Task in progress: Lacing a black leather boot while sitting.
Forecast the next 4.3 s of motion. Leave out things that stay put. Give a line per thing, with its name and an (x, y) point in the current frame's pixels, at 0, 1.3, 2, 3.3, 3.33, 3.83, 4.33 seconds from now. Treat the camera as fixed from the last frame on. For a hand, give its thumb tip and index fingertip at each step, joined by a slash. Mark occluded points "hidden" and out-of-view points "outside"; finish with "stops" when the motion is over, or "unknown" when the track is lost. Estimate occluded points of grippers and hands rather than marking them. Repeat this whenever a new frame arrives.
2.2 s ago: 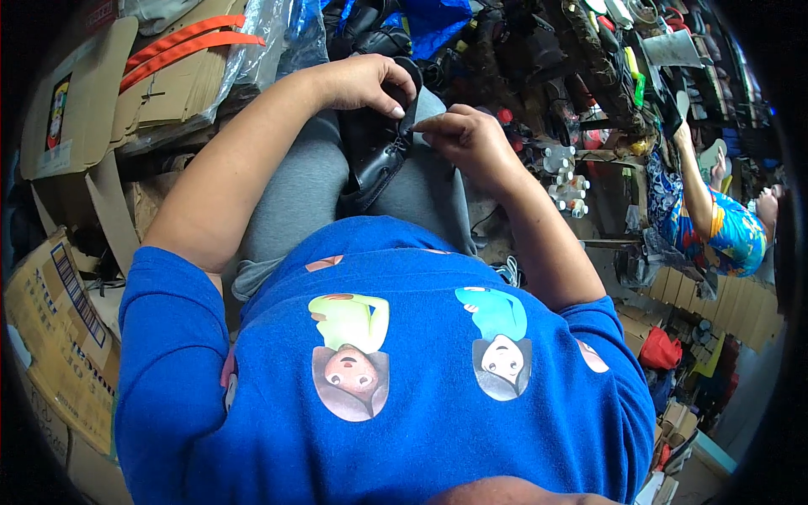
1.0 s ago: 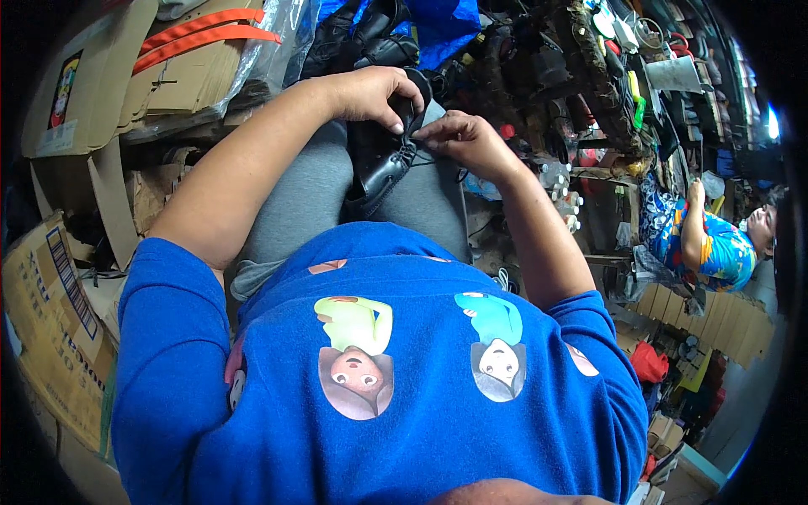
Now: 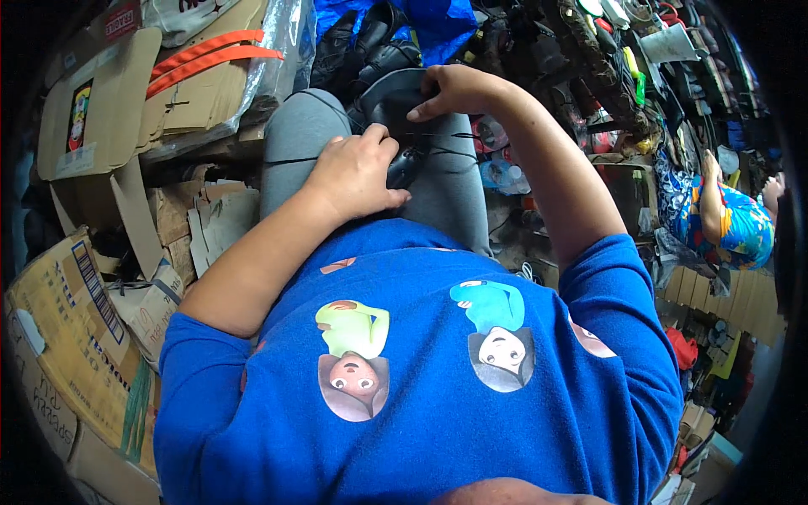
black leather boot: (396, 129) (395, 148) (393, 149) (395, 149) (395, 149) (395, 149) (392, 158)
black bootlace: (417, 139) (417, 139) (413, 156) stops
left hand: (397, 196)/(388, 148) (380, 150)/(368, 133) (372, 135)/(366, 136) (368, 147)/(386, 139) (368, 148)/(385, 140) (369, 150)/(387, 143) (383, 144)/(396, 142)
right hand: (413, 124)/(428, 90) (418, 142)/(436, 134) (416, 139)/(433, 134) (449, 149)/(424, 141) (449, 149)/(424, 142) (446, 150)/(424, 144) (440, 155)/(419, 148)

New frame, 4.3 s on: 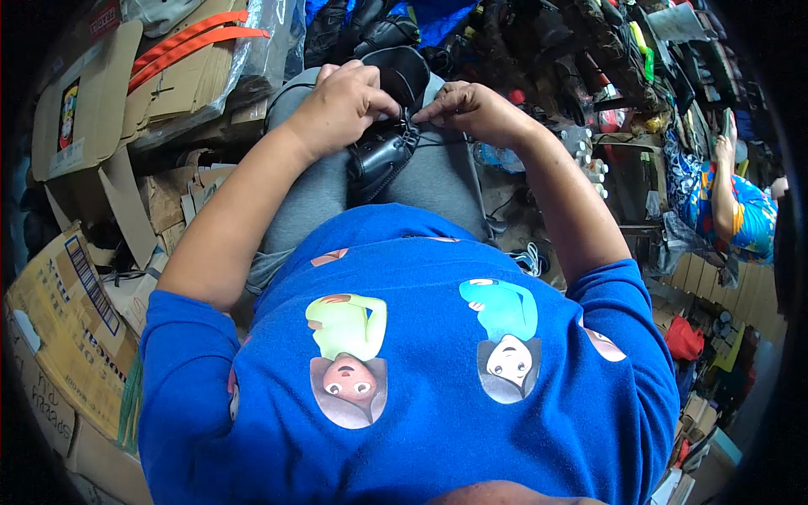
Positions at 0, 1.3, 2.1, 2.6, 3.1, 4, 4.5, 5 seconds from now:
black leather boot: (384, 130) (386, 118) (383, 112) (383, 112) (383, 112) (383, 112) (382, 123) (383, 125)
black bootlace: (408, 128) (405, 123) (405, 122) (401, 122) (390, 110) (399, 123) (409, 120) (408, 124)
left hand: (376, 116)/(390, 115) (380, 118)/(383, 112) (263, 139)/(273, 130) (345, 154)/(339, 154) unknown
right hand: (438, 128)/(414, 120) (465, 109)/(467, 107) (488, 118)/(487, 113) (428, 120)/(419, 118) (624, 199)/(626, 190) (527, 125)/(520, 114) (439, 109)/(431, 103) (433, 129)/(422, 119)

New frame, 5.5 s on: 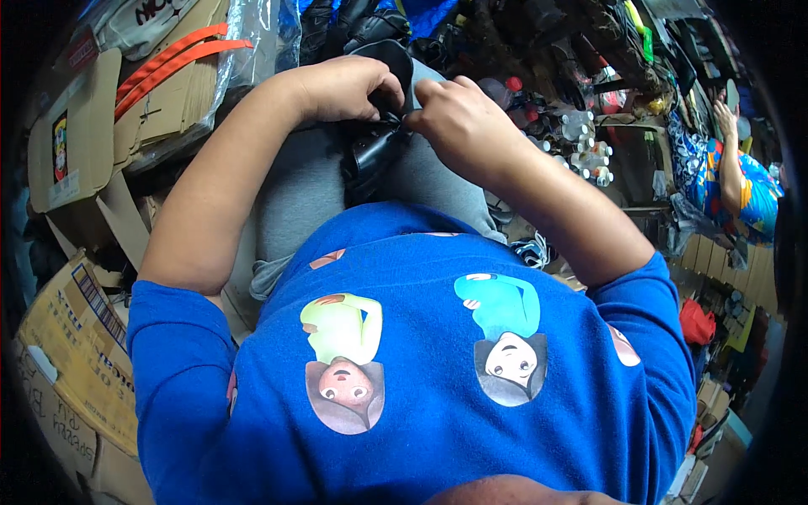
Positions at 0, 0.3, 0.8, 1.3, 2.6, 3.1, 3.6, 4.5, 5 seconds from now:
left hand: (377, 122)/(397, 113) (380, 104)/(397, 78) (265, 107)/(263, 119) (265, 50)/(260, 92) (403, 96)/(391, 63) (392, 96)/(400, 91) (386, 89)/(403, 90) (389, 94)/(404, 90) (380, 112)/(402, 88)
right hand: (431, 128)/(419, 126) (409, 122)/(403, 113) (463, 76)/(457, 76) (508, 72)/(506, 108) (458, 125)/(458, 124) (443, 124)/(427, 111) (439, 122)/(421, 108) (433, 118)/(415, 108) (425, 114)/(410, 107)

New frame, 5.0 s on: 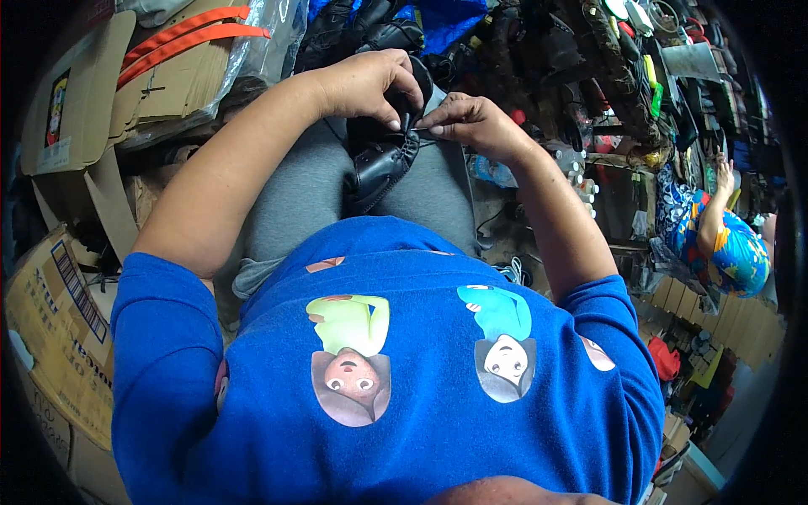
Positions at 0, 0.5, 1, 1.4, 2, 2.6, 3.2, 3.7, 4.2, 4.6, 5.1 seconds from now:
left hand: (389, 127)/(415, 107) (359, 103)/(384, 84) (293, 133)/(299, 122) (361, 133)/(370, 124) (343, 128)/(354, 119) (364, 130)/(376, 125) (369, 132)/(380, 128) (369, 133)/(380, 129) (375, 135)/(388, 130) (377, 134)/(386, 129) (387, 137)/(387, 126)
right hand: (433, 136)/(420, 127) (435, 141)/(420, 129) (439, 156)/(419, 136) (450, 152)/(421, 132) (441, 135)/(420, 128) (450, 136)/(419, 125) (435, 130)/(418, 127) (437, 133)/(419, 128) (439, 135)/(418, 127) (437, 141)/(417, 129) (426, 142)/(414, 125)

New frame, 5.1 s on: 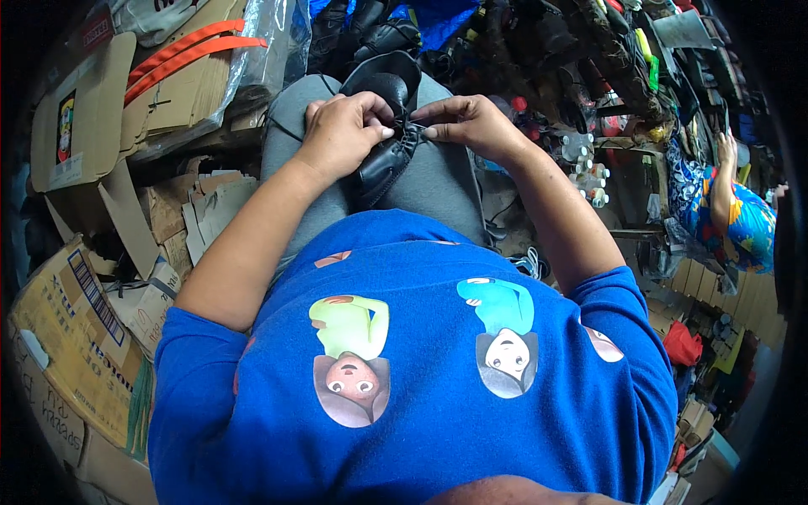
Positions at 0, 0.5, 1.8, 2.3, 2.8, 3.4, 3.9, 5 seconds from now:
black bootlace: (409, 131) (410, 133) (406, 129) (428, 146) (412, 130) (404, 128) (402, 130) (408, 135)
left hand: (387, 132)/(387, 122) (390, 126)/(386, 122) (305, 149)/(318, 137) (413, 166)/(397, 191) unknown
right hand: (426, 134)/(414, 119) (419, 125)/(424, 122) (471, 119)/(470, 116) (417, 87)/(403, 109) (633, 203)/(637, 198) (442, 132)/(447, 123) (524, 123)/(518, 109) (431, 136)/(423, 125)

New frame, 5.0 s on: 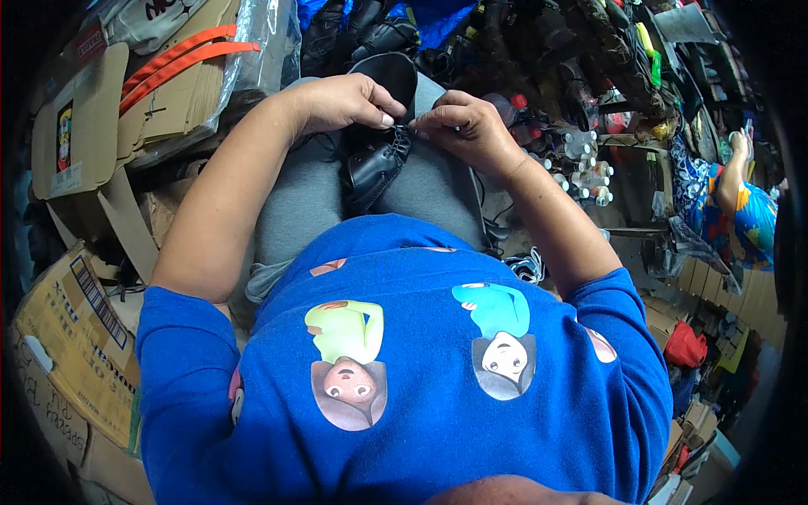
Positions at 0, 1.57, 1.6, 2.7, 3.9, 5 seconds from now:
black leather boot: (376, 136) (375, 130) (376, 128) (374, 128) (415, 100) (388, 110)
black bootlace: (401, 136) (394, 127) (394, 126) (389, 124) (415, 138) (415, 138)
left hand: (388, 126)/(401, 115) (388, 100)/(394, 73) (389, 94)/(390, 66) (249, 71)/(251, 108) (384, 140)/(398, 109) (400, 172)/(377, 157)
right hand: (426, 137)/(417, 126) (416, 127)/(409, 119) (413, 128)/(408, 117) (512, 79)/(509, 118) (451, 94)/(470, 104) (408, 103)/(425, 100)

